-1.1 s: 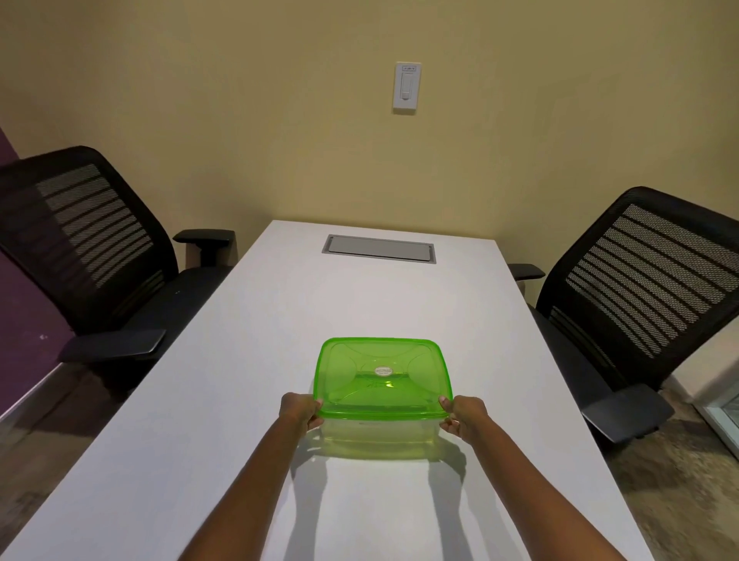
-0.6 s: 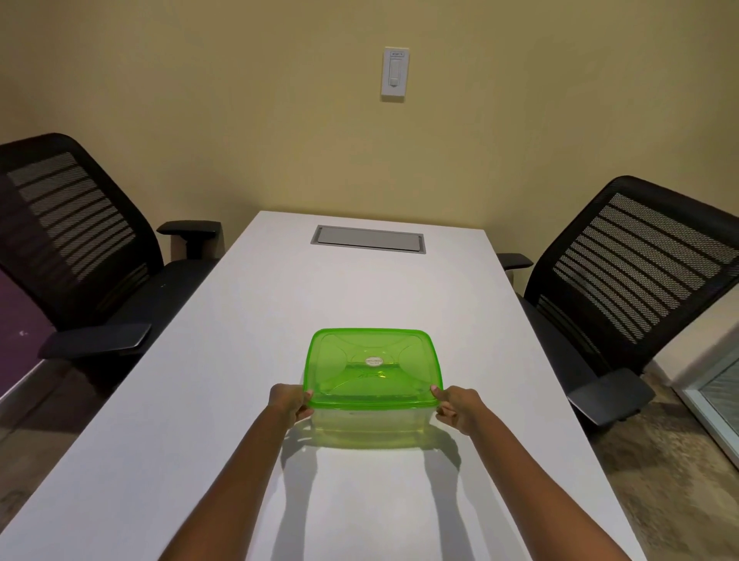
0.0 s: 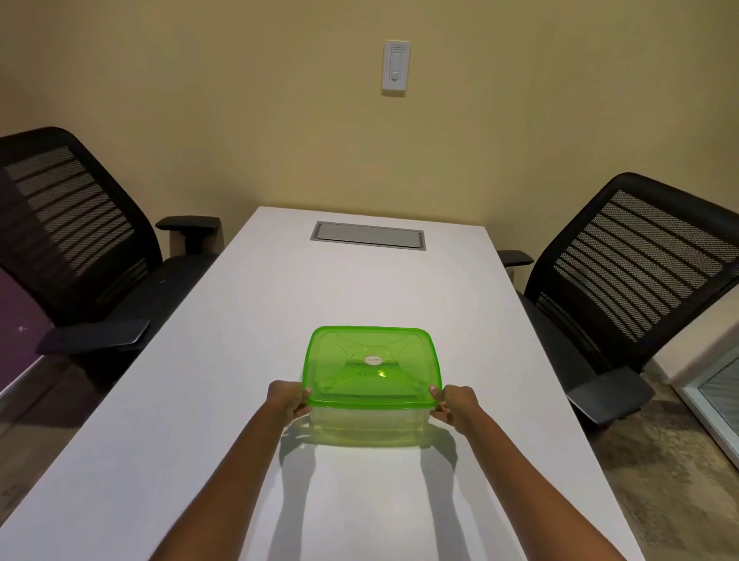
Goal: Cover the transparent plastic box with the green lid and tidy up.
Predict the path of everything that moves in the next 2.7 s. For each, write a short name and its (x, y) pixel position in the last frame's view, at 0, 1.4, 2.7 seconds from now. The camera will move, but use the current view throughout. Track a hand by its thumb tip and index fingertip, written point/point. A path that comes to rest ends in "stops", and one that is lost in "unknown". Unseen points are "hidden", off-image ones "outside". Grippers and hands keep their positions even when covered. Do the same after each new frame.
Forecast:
left hand: (308, 398)/(309, 395) (319, 339)/(321, 342) (362, 387)/(350, 403)
right hand: (430, 393)/(435, 399) (422, 337)/(428, 342) (377, 406)/(392, 375)

